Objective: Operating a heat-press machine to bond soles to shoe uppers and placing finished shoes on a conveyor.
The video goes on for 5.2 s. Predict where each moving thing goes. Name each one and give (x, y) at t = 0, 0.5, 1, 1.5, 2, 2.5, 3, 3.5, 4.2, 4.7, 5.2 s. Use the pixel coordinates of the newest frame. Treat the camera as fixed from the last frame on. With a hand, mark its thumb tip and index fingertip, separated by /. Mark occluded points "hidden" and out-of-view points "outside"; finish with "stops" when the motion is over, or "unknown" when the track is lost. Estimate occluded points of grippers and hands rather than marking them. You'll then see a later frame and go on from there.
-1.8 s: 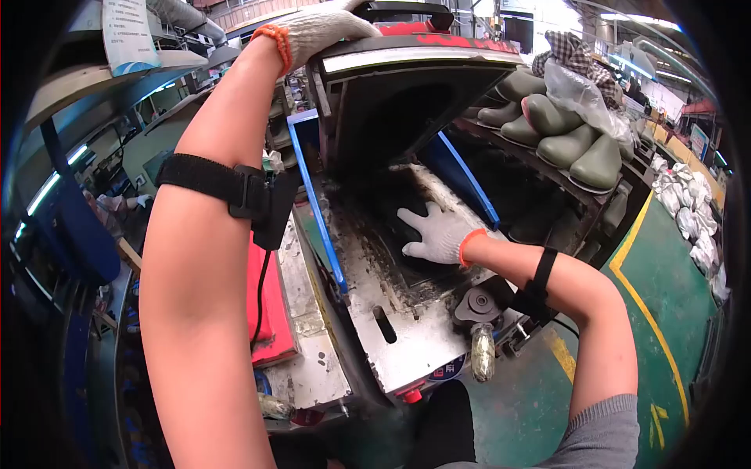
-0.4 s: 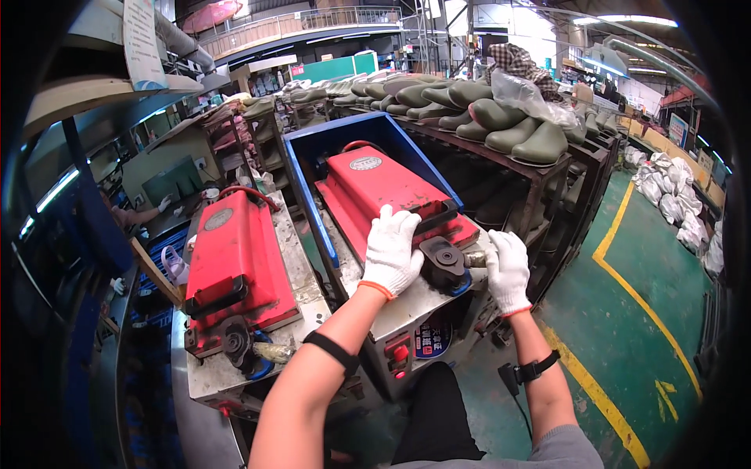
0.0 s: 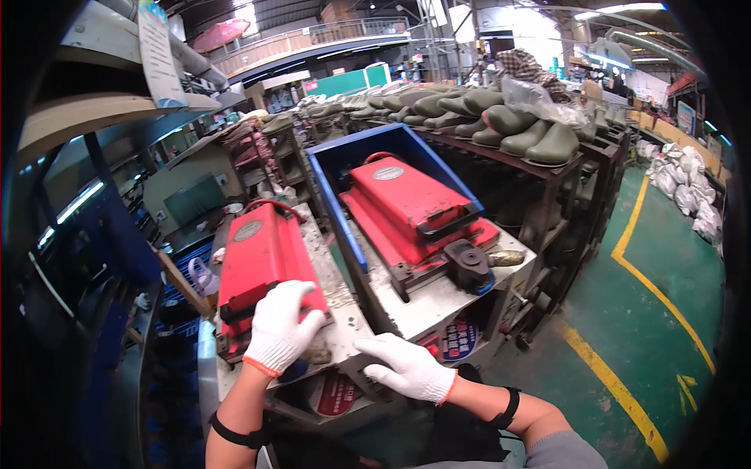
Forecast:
black latch with taped lever: (284, 347) (273, 349) (274, 349) (274, 349) (274, 349) (275, 348) (265, 343) stops
left hand: (319, 313)/(310, 288) (278, 311)/(271, 299) (292, 310)/(277, 318) (290, 303)/(275, 316) (291, 303)/(274, 317) (291, 304)/(275, 317) (280, 303)/(269, 314) stops
right hand: (369, 371)/(358, 342) (303, 364)/(297, 335) (307, 345)/(297, 348) (307, 346)/(296, 348) (310, 343)/(297, 347) (310, 343)/(296, 346) (297, 342)/(284, 344) (297, 338)/(285, 343) (298, 339)/(285, 343) (299, 340)/(286, 341) (294, 351)/(288, 354)

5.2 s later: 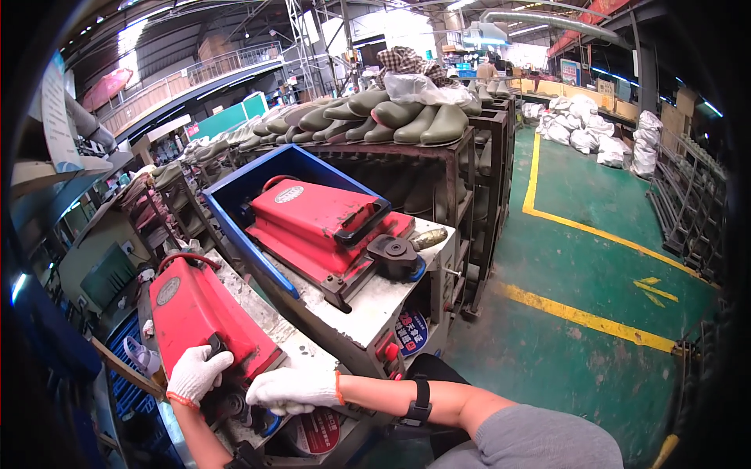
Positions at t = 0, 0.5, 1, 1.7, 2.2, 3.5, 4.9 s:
red press lid with black handle: (199, 317) (201, 317) (186, 313) (134, 260) (138, 269) stops
dark rubber shoe: hidden hidden (210, 366) (193, 338) hidden outside hidden
left hand: (229, 357)/(222, 371) (227, 357)/(222, 369) (161, 298)/(149, 283) (108, 329)/(90, 295) (157, 462)/(186, 410) unknown
right hand: (262, 401)/(257, 406) outside/(236, 451) (250, 371)/(246, 359) (181, 322)/(190, 310) (180, 441)/(162, 386) (308, 305)/(297, 288) (299, 403)/(292, 390)

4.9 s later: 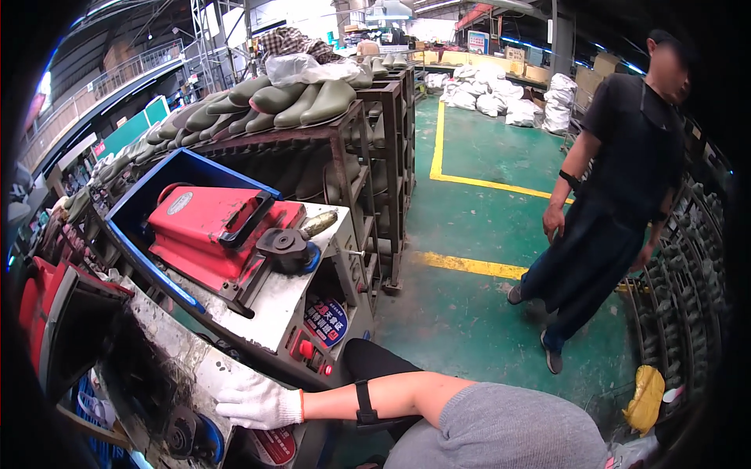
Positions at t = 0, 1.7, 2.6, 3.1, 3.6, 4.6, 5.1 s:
right hand: (237, 420)/(225, 409) (236, 419)/(220, 407) (237, 418)/(222, 406) (246, 417)/(226, 406) (239, 417)/(226, 407) (243, 400)/(230, 397) (248, 393)/(238, 381)

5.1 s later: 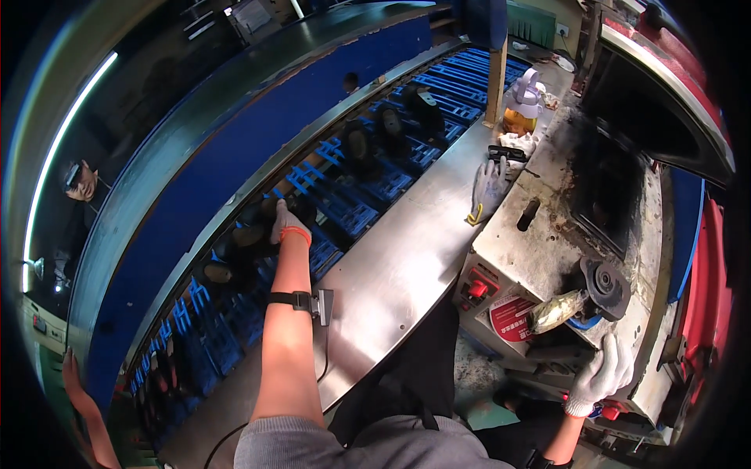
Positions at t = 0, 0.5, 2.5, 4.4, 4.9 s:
red press lid with black handle: (657, 100) (657, 100) (654, 205) (671, 238) (671, 238)
left hand: (278, 195)/(284, 225) (285, 195)/(293, 199) (656, 210)/(637, 204) unknown
right hand: (602, 349)/(612, 336) (591, 354)/(599, 341) (548, 327)/(535, 332) outside outside/(449, 467)

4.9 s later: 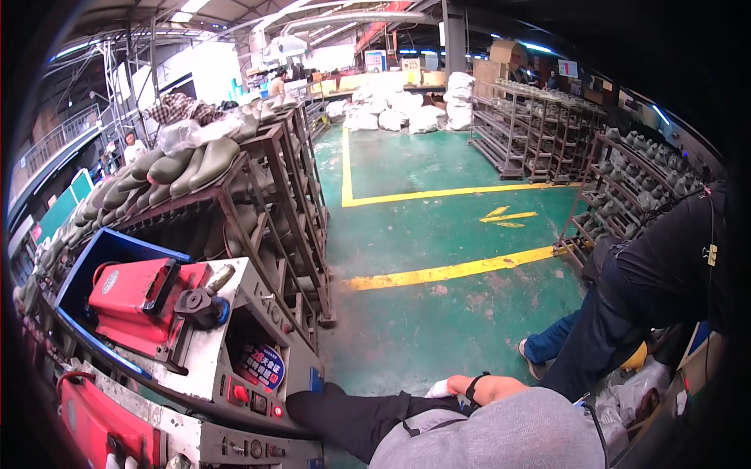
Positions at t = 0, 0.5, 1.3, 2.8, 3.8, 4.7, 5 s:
red press lid with black handle: (135, 299) (135, 299) (135, 299) (138, 296) (107, 211) (95, 231) (95, 231)
right hand: (422, 401)/(427, 402) (426, 404)/(427, 407) (432, 401)/(432, 403) (218, 338)/(208, 312) (123, 287)/(136, 295) outside (153, 450)/(140, 417)

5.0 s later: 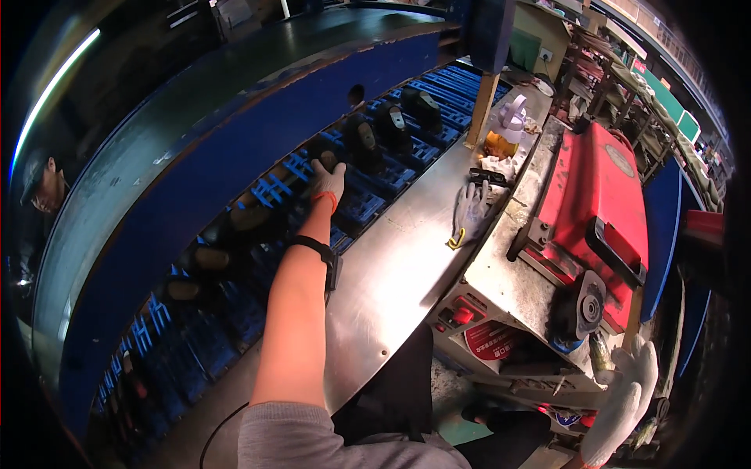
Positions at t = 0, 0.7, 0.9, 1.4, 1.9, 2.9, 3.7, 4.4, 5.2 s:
red press lid with black handle: (704, 240) (704, 240) (704, 240) (704, 240) hidden (702, 313) (677, 307) stops
dark rubber shoe: hidden hidden (266, 226) (631, 340) (675, 321) (682, 362) hidden hidden hidden
left hand: (344, 162)/(308, 159) (259, 196)/(256, 207) (251, 208)/(262, 209) (594, 393)/(596, 322) unknown
right hand: (642, 385)/(648, 342) (600, 394)/(607, 361) (592, 390)/(594, 358) (622, 404)/(646, 336) (687, 313)/(697, 298) (636, 419)/(648, 406) (635, 441)/(640, 438) outside outside

